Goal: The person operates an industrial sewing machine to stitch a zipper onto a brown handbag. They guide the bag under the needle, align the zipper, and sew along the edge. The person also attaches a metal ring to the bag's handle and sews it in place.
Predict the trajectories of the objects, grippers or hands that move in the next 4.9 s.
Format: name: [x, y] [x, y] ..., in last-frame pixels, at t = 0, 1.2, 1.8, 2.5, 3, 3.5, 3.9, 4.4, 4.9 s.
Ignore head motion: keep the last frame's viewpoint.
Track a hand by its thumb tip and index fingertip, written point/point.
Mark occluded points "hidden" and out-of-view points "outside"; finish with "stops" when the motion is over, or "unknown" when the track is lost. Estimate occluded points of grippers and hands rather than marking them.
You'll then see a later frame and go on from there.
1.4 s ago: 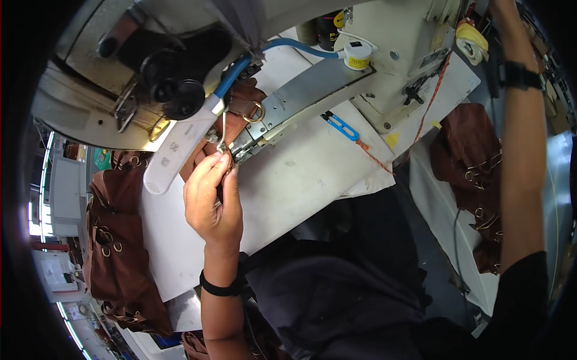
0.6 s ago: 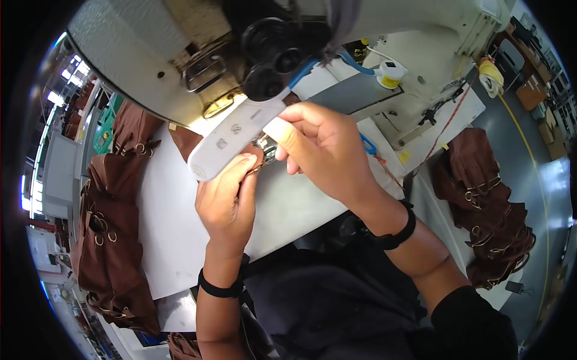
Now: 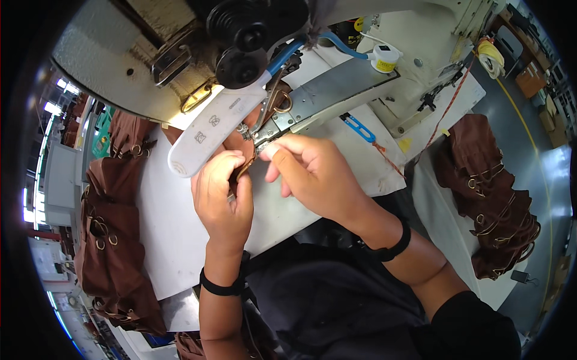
brown leather handbag with zipper: [236, 139] [183, 145] [181, 145] [181, 149] [228, 129] [185, 121] [187, 115] [178, 138] [170, 124]
left hand: [241, 169]/[241, 155] [242, 172]/[246, 158] [239, 165]/[242, 149] [240, 158]/[242, 150] [232, 154]/[237, 143] [245, 154]/[241, 148] [249, 151]/[242, 143] [241, 150]/[240, 144] [241, 150]/[240, 141]
right hand: [270, 154]/[266, 162] [258, 154]/[253, 163] [262, 148]/[251, 157] [286, 177]/[283, 187] [301, 187]/[293, 194] unknown

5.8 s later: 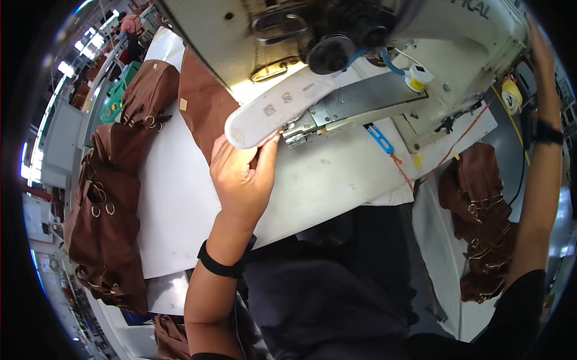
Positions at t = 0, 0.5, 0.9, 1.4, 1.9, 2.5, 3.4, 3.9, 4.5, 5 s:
brown leather handbag with zipper: [206, 103] [211, 88] [230, 166] [229, 167] [235, 181] [235, 187] [239, 208] [254, 227] [265, 227] [261, 226]
left hand: [269, 139]/[270, 130] [259, 132]/[267, 115] [255, 104]/[267, 91] [258, 112]/[269, 92] [262, 139]/[259, 117] [227, 144]/[225, 122] [210, 125]/[217, 120] [249, 156]/[251, 151] [276, 139]/[278, 133] [269, 138]/[280, 128]

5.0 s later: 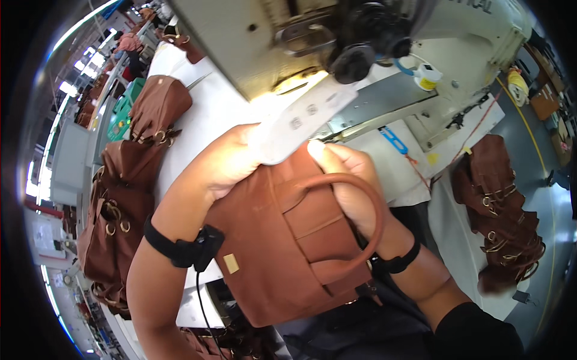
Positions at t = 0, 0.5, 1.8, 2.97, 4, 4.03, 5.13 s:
brown leather handbag with zipper: [284, 236] [297, 240] [296, 237] [286, 232] [300, 236] [307, 229] [310, 229]
left hand: [287, 147]/[296, 136] [286, 143]/[291, 130] [280, 139]/[279, 129] [279, 133]/[280, 115] [273, 183]/[266, 149] [283, 206]/[277, 171] [331, 267]/[339, 264]
right hand: [313, 145]/[305, 174] [311, 153]/[316, 180] [309, 155]/[309, 175] [310, 162]/[302, 167] [367, 237]/[364, 237] [365, 239]/[364, 241] [355, 242]/[358, 263]

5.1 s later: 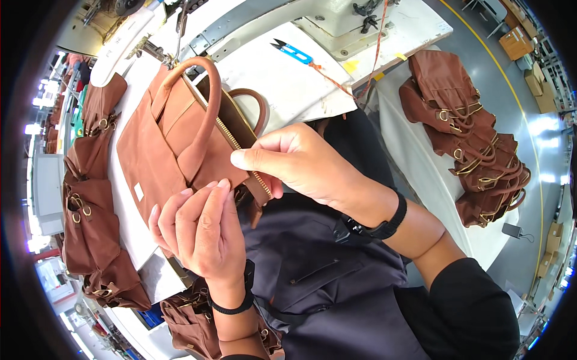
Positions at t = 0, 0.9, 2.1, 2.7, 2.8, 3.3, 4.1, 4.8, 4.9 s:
brown leather handbag with zipper: [185, 148] [179, 147] [181, 136] [181, 136] [181, 136] [178, 128] [171, 127] stops
left hand: [227, 191]/[225, 183] [232, 196]/[231, 189] [257, 189]/[206, 138] [267, 197]/[208, 142] [268, 197]/[208, 142] [266, 189]/[197, 133] [246, 159]/[191, 111] [238, 155]/[192, 112] [238, 155]/[192, 113]
right hand: [235, 154]/[253, 181] [235, 177]/[247, 193] [241, 178]/[254, 199] [241, 183]/[251, 201] [241, 183]/[250, 200] [238, 176]/[254, 195] [222, 145]/[241, 166] [216, 141]/[238, 164] [217, 141]/[238, 165]

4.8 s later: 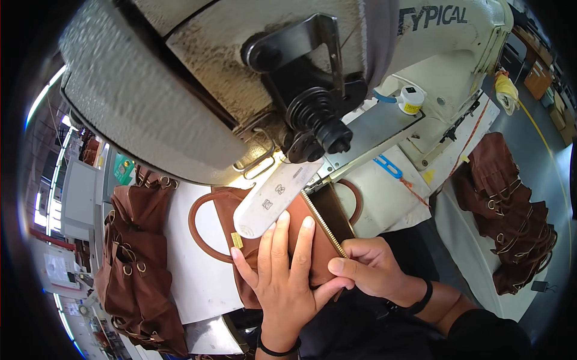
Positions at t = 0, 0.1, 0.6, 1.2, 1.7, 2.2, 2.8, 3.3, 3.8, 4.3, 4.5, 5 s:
brown leather handbag with zipper: [279, 232] [280, 233] [276, 233] [264, 225] [240, 211] [242, 193] [236, 204] [227, 207] [221, 208] [217, 210] [218, 209] [220, 205]
left hand: [354, 276]/[301, 225] [354, 276]/[302, 225] [350, 266]/[298, 216] [332, 248]/[292, 206] [317, 226]/[287, 202] [318, 221]/[285, 198] [293, 211]/[290, 202] [287, 205]/[289, 197] [278, 198]/[279, 188] stops
right hand: [332, 261]/[346, 278] [333, 261]/[347, 279] [330, 250]/[342, 268] [315, 230]/[329, 248] [305, 206]/[313, 227] [311, 190]/[303, 201] [308, 199]/[303, 204] [304, 195]/[297, 200] [307, 188]/[311, 209] [301, 170]/[301, 177] [306, 171]/[299, 176] [305, 170]/[298, 174]

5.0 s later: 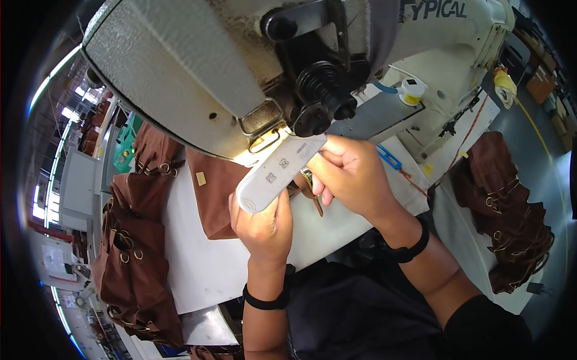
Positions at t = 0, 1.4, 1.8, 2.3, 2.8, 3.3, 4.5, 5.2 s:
brown leather handbag with zipper: [221, 189] [259, 200] [257, 203] [254, 223] [299, 256] [294, 254] [296, 255] [300, 250]
left hand: [275, 182]/[278, 174] [268, 168]/[263, 157] [268, 160]/[273, 150] [279, 162]/[275, 147] [283, 168]/[284, 182] [285, 172]/[296, 154] [294, 181]/[292, 142] [267, 182]/[265, 184]
right hand: [307, 156]/[300, 159] [302, 152]/[300, 164] [306, 199]/[316, 178] [337, 176]/[316, 169] [332, 155]/[318, 148] [341, 166]/[322, 157] [333, 160]/[320, 150] [320, 201]/[303, 187]

